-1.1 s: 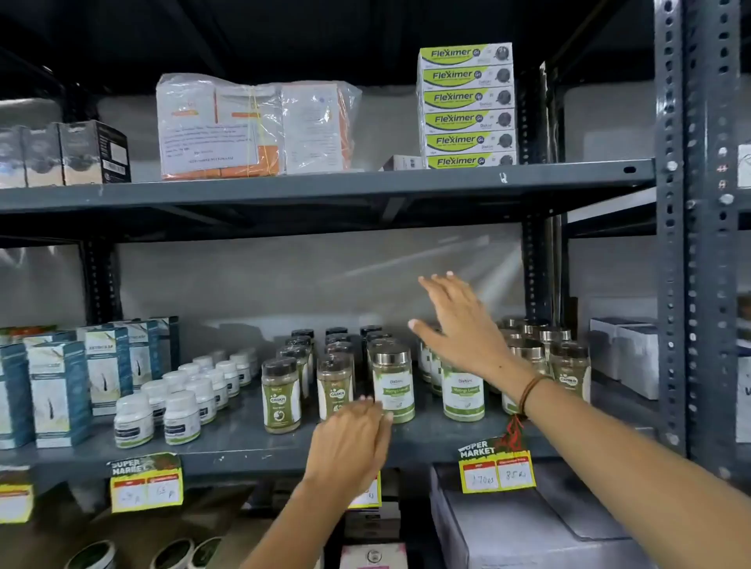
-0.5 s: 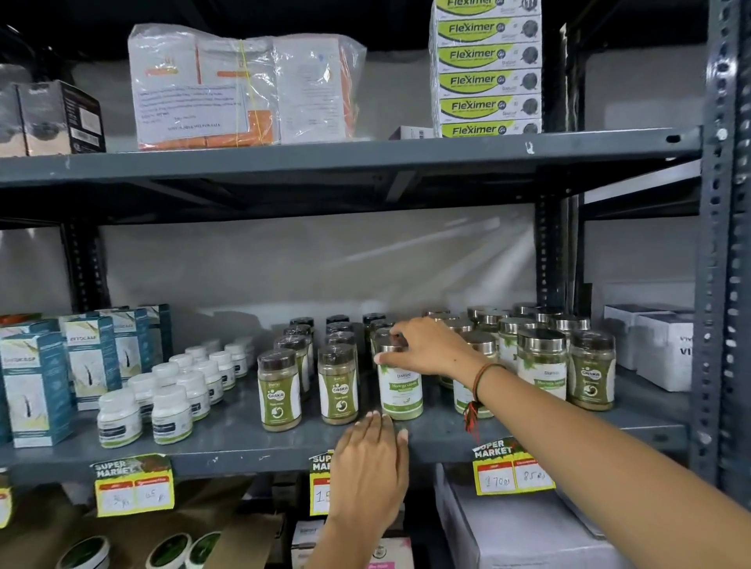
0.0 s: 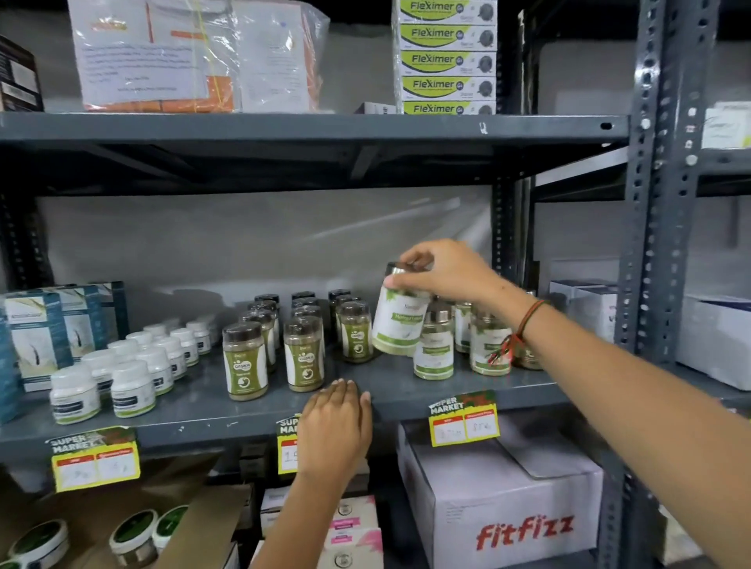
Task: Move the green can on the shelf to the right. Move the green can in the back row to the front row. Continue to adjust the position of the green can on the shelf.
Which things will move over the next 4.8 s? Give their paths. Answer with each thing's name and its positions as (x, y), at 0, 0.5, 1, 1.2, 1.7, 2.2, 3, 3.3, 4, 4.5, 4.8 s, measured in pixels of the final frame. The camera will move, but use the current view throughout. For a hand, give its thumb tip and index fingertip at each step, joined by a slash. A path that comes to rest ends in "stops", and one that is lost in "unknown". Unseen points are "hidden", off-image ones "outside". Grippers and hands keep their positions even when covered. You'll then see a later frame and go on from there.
silver-lidded jar with white and green label: (400, 313) (578, 332) (581, 340) (580, 340) (577, 333) (577, 333) (577, 333) (577, 333) (577, 333) (579, 340) (561, 334)
dark-lidded jar with olive green label: (528, 353) (528, 353) (528, 353) (528, 353) (538, 330) (527, 274) (376, 342) (369, 347) stops
right hand: (384, 282)/(399, 271) (541, 303)/(565, 292) (554, 317)/(580, 305) (555, 320)/(578, 303) (532, 330)/(520, 299) (520, 286)/(512, 250) (374, 336)/(358, 307) (366, 342)/(351, 311) (513, 296)/(521, 282) (566, 317)/(572, 304) (548, 320)/(546, 300)

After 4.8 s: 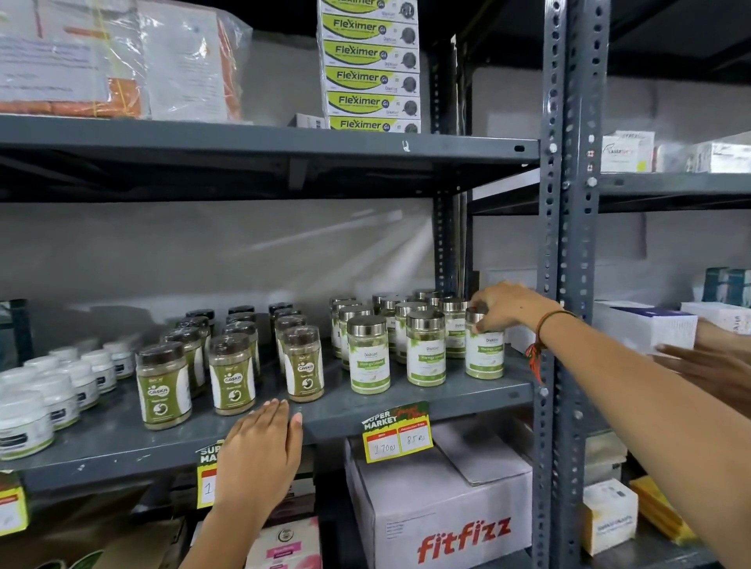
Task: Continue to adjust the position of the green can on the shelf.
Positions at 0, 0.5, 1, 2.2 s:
left hand: (295, 422)/(278, 425) (296, 422)/(279, 424) (296, 422)/(278, 425) (297, 415)/(284, 405)
right hand: (476, 330)/(476, 310) (468, 328)/(465, 293) (416, 339)/(416, 310) (280, 357)/(288, 323)

